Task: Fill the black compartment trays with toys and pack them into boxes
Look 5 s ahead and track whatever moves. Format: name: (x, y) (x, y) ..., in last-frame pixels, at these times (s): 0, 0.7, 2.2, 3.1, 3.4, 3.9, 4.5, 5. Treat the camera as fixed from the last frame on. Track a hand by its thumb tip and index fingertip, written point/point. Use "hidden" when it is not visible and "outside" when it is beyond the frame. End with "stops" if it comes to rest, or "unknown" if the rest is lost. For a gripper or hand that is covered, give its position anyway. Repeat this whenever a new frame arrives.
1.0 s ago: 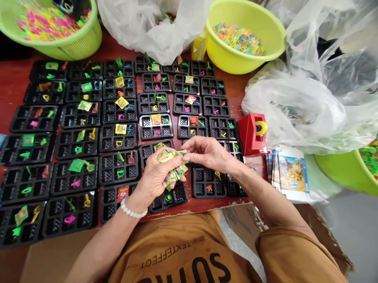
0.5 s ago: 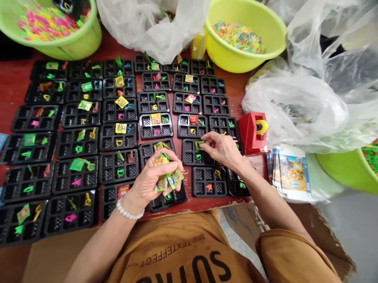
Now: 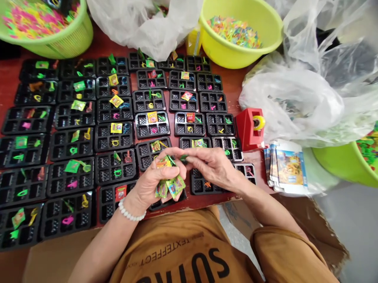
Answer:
bunch of small green and yellow packets: (169, 179) (186, 172) (199, 179) (194, 175) (181, 167) (181, 167) (175, 165) (178, 160)
small green packet: hidden (197, 171) hidden hidden (208, 170) stops
small green packet: hidden hidden (223, 151) (228, 142) stops
small yellow packet: hidden hidden hidden (202, 160) (222, 123) (218, 117) stops
left hand: (178, 169)/(181, 154) (206, 168)/(193, 158) (217, 175)/(210, 157) (209, 171)/(209, 153) (194, 162)/(193, 147) (195, 164)/(195, 149) (185, 152)/(186, 145) (194, 145)/(187, 151)
right hand: (189, 155)/(175, 153) (205, 173)/(203, 165) (231, 151)/(225, 150) (205, 162)/(206, 147) (223, 124)/(221, 120) (203, 132)/(199, 128) (213, 93)/(213, 92) (185, 121)/(186, 122)

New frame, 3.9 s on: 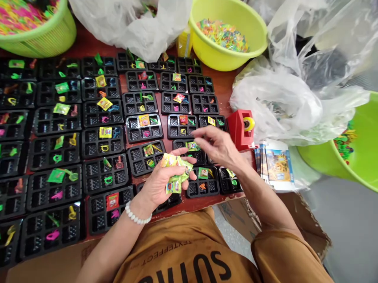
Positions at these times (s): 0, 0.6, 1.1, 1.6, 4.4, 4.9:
bunch of small green and yellow packets: (176, 172) (170, 171) (173, 165) (158, 162) hidden hidden
left hand: (190, 168)/(189, 153) (180, 157)/(181, 149) (188, 149)/(181, 155) (167, 148)/(167, 141) unknown
right hand: (197, 135)/(193, 131) (206, 96)/(206, 95) (179, 125)/(180, 126) (206, 73)/(205, 72) (314, 127)/(315, 131) unknown

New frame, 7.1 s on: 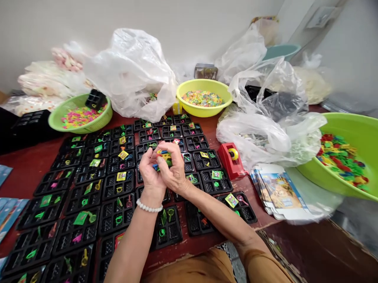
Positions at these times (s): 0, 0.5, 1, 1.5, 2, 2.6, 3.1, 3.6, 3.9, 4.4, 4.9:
handful of colorful plastic toys: (161, 159) (153, 164) (142, 184) (129, 209) (131, 225) (132, 225) (127, 227) (127, 226) (131, 223) (139, 216) (142, 222)
small blue plastic toy: hidden hidden (180, 140) (214, 159) (199, 154) (193, 158) (200, 154) (199, 159) stops
small blue plastic toy: hidden hidden hidden hidden hidden hidden hidden (216, 141) (200, 142) (195, 142) (191, 143)
right hand: (161, 159)/(156, 150) (155, 162)/(145, 160) (176, 137)/(172, 131) (212, 148)/(213, 152) (196, 149)/(198, 150) (204, 142)/(206, 145) (195, 154)/(197, 155) (212, 139)/(208, 138) (199, 140)/(195, 138) (175, 155)/(173, 153) (150, 204)/(146, 201)

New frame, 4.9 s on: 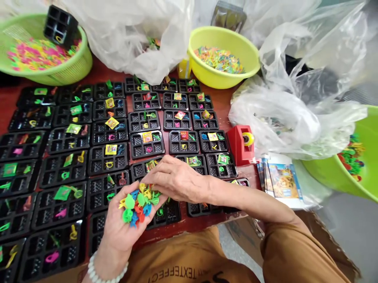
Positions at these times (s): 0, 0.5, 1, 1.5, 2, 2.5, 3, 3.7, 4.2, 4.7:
handful of colorful plastic toys: (138, 204) (144, 194) (130, 197) (126, 194) (125, 191) (130, 193) (131, 190) (130, 188) (133, 186) (134, 193)
small red plastic toy: hidden (159, 147) (181, 116) (193, 99) stops
small yellow plastic toy: hidden (161, 154) (182, 107) (193, 83) (181, 77) hidden hidden hidden hidden hidden
small yellow plastic toy: hidden hidden hidden hidden hidden hidden (137, 165) (168, 97) hidden hidden
small yellow plastic toy: hidden hidden hidden hidden hidden hidden hidden hidden (139, 158) (164, 118)
left hand: (139, 186)/(145, 172) (149, 175)/(155, 166) (137, 180)/(139, 172) (132, 178)/(133, 169) (124, 176)/(131, 165) (130, 177)/(134, 161) (130, 176)/(136, 159) (128, 175)/(139, 162) (130, 172)/(139, 159) (132, 175)/(144, 161)
right hand: (149, 188)/(143, 183) (161, 146)/(154, 143) unknown

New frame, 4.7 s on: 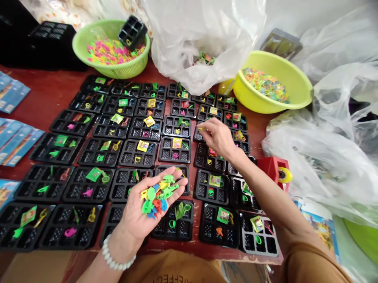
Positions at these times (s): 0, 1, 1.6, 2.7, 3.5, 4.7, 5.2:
handful of colorful plastic toys: (158, 197) (166, 208) (165, 206) (168, 209) (175, 216) (148, 195) (147, 192)
small green plastic toy: hidden (176, 183) (201, 148) stops
small blue plastic toy: hidden hidden hidden (173, 190) (182, 198) hidden (198, 90)
left hand: (161, 178)/(172, 167) (169, 186)/(179, 171) (166, 186)/(183, 177) (170, 186)/(177, 183) (178, 191)/(184, 188) (152, 175)/(161, 168) (149, 173)/(157, 167)
right hand: (198, 132)/(193, 131) (176, 183)/(176, 182) (198, 153)/(194, 151) (182, 188)/(175, 185) (186, 199)/(177, 194) unknown

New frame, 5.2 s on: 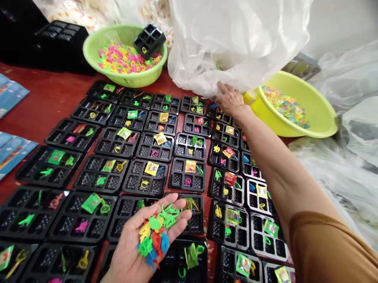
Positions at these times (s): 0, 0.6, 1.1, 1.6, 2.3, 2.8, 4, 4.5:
handful of colorful plastic toys: (156, 234) (149, 235) (153, 231) (138, 230) (150, 247) (143, 231) (153, 255) (152, 259)
small green plastic toy: hidden (160, 214) (169, 196) (187, 100) hidden hidden hidden hidden
left hand: (160, 209)/(167, 195) (149, 207)/(150, 203) (155, 203)/(165, 193) (144, 201)/(155, 191) (159, 215)/(168, 220) (149, 205)/(158, 192) (160, 227)/(169, 215) (147, 216)/(161, 228)
right hand: (216, 99)/(213, 103) (162, 222)/(151, 214) (170, 193)/(165, 193) (186, 98)/(184, 99) (158, 214)/(150, 215) (191, 120)/(184, 118) (191, 137)/(186, 135) (160, 232)/(148, 228)

